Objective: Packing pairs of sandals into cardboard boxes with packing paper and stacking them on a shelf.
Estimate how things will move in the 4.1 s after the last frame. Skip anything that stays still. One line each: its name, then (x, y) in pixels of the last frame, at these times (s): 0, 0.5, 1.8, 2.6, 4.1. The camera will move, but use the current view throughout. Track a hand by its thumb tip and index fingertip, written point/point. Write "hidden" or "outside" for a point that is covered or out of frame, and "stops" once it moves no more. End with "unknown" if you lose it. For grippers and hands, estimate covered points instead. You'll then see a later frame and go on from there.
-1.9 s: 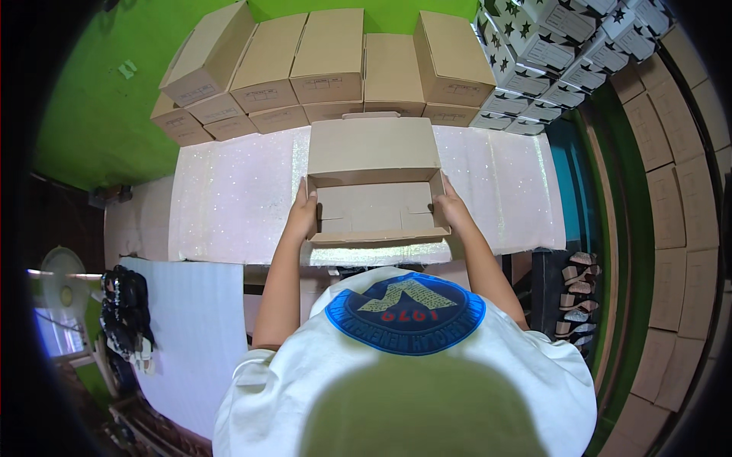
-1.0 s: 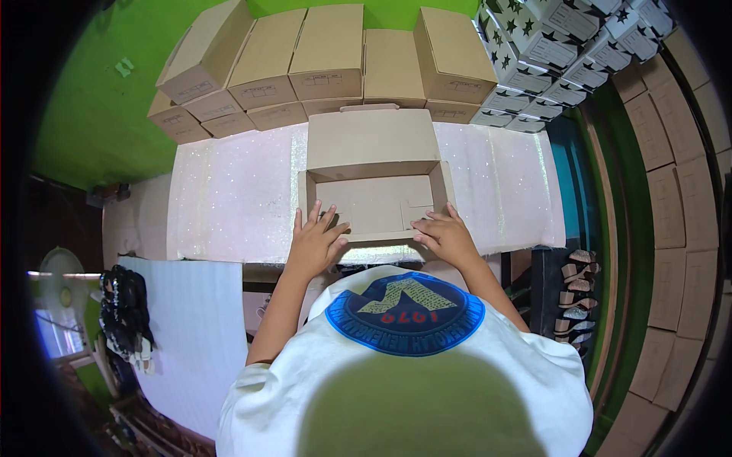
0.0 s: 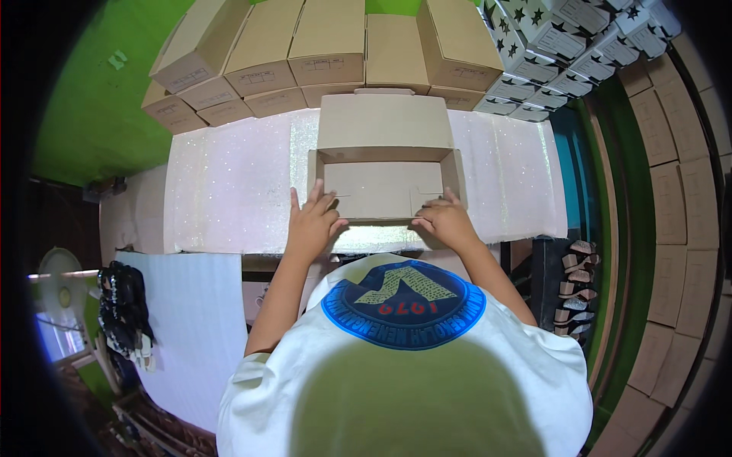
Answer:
left hand: (345, 225)/(334, 220) (332, 215)/(320, 217) (329, 288)/(318, 263) (347, 383)/(345, 368) (223, 420)/(216, 411)
right hand: (415, 226)/(421, 221) (431, 217)/(435, 208) (408, 266)/(404, 247) (401, 375)/(399, 364) (246, 423)/(239, 415)

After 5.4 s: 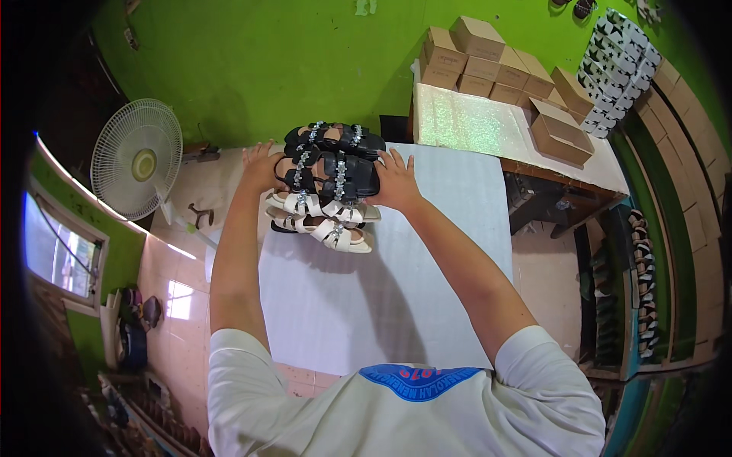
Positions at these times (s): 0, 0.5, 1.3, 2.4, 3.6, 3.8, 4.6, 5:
pair of black jeweled sandals: (328, 175) (352, 172) (576, 230) (598, 161) (558, 145) stops
left hand: (284, 194)/(283, 156) (297, 187)/(293, 143) (533, 234)/(547, 195) (574, 158)/(579, 133) (540, 145)/(533, 127) (541, 140)/(526, 117) (539, 149)/(530, 130) (535, 127)/(521, 118)
right hand: (368, 205)/(379, 163) (403, 200)/(414, 159) (587, 254)/(608, 222) (607, 188)/(616, 165) (574, 160)/(572, 141) (577, 159)/(580, 141) (575, 161)/(575, 152) (572, 152)/(573, 141)

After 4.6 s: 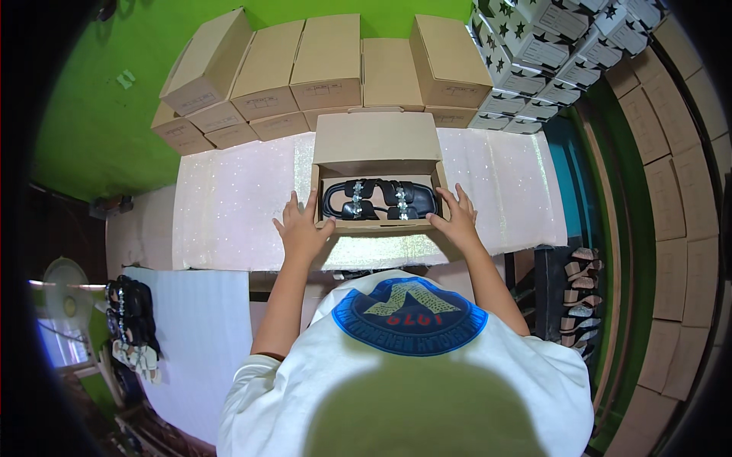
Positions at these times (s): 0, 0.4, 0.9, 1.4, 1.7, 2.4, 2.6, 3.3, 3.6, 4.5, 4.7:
brown cardboard shoe box: (379, 185) (377, 184) (378, 183) (374, 187) (372, 198) (379, 198) (379, 199) (379, 198) (379, 198) (376, 161) (377, 163)
left hand: (332, 222)/(313, 190) (329, 177)/(307, 163) (323, 146)/(316, 151) (307, 147)/(301, 143) (347, 181)/(334, 156) (367, 232)/(368, 208) (376, 234)/(375, 203) (330, 233)/(318, 207) (326, 215)/(312, 194) (339, 192)/(327, 129) (338, 194)/(326, 133)
right hand: (427, 218)/(439, 191) (422, 201)/(433, 174) (406, 153)/(415, 122) (388, 122)/(391, 96) (401, 179)/(396, 161) (391, 231)/(385, 210) (384, 236)/(379, 206) (425, 227)/(435, 199) (431, 209)/(442, 186) (409, 188)/(406, 138) (411, 190)/(406, 141)

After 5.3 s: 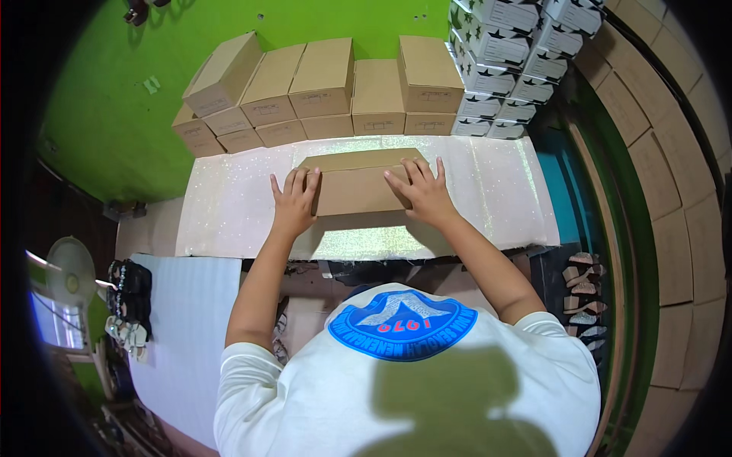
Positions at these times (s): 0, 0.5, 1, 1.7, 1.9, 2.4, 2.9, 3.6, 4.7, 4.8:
brown cardboard shoe box: (361, 183) (372, 221) (457, 278) hidden hidden hidden hidden hidden hidden hidden
left hand: (313, 215)/(317, 171) (318, 254)/(322, 217) (364, 311)/(394, 304) unknown
right hand: (412, 210)/(389, 174) (429, 255)/(408, 222) (515, 308)/(515, 300) unknown

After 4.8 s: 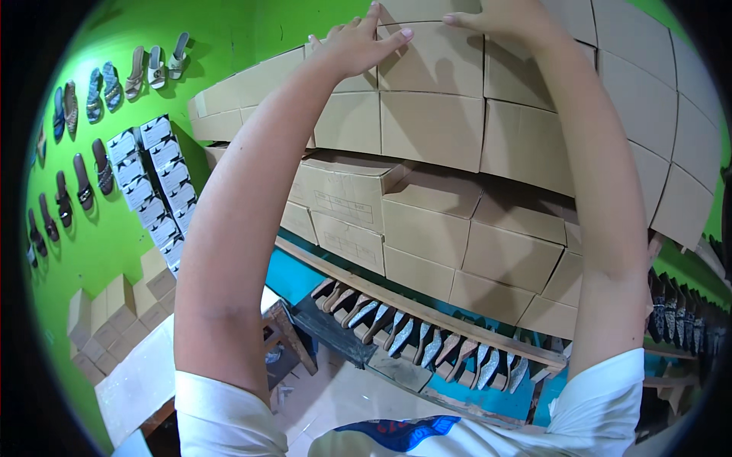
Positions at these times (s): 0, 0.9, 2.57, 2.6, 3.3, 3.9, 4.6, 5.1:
brown cardboard shoe box: (157, 272) (157, 272) (154, 265) (153, 265) (152, 285) (159, 331) (161, 344) (161, 347)
left hand: (409, 39)/(364, 8) (173, 323)/(148, 290) (166, 294)/(154, 280) (167, 295)/(154, 280) (166, 324)/(152, 306) (178, 373)/(170, 364) (150, 348)/(139, 342) (153, 372)/(150, 374)
right hand: (442, 25)/outside (215, 306)/(190, 280) (171, 290)/(162, 275) (171, 290)/(162, 276) (172, 313)/(171, 295) (187, 352)/(184, 330) (184, 345)/(186, 334) (189, 331)/(199, 328)

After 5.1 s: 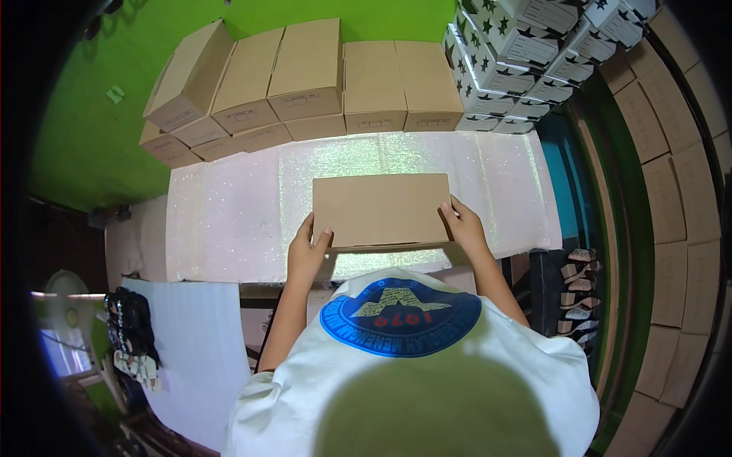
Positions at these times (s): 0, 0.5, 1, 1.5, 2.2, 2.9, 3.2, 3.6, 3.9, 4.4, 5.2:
left hand: (326, 228)/(312, 216) (297, 181)/(302, 172) (334, 202)/(317, 170) (319, 199)/(303, 175) (319, 211)/(304, 183) (325, 213)/(316, 187) (339, 227)/(316, 193) (346, 247)/(349, 235) (348, 252)/(349, 238) (348, 252)/(341, 247) (350, 251)/(339, 242)
right hand: (441, 203)/(448, 196) (474, 171)/(453, 172) (434, 192)/(437, 166) (446, 188)/(454, 167) (445, 200)/(450, 174) (442, 205)/(447, 177) (433, 229)/(438, 198) (431, 244)/(422, 234) (425, 244)/(423, 235) (419, 245)/(423, 240) (419, 250)/(421, 235)

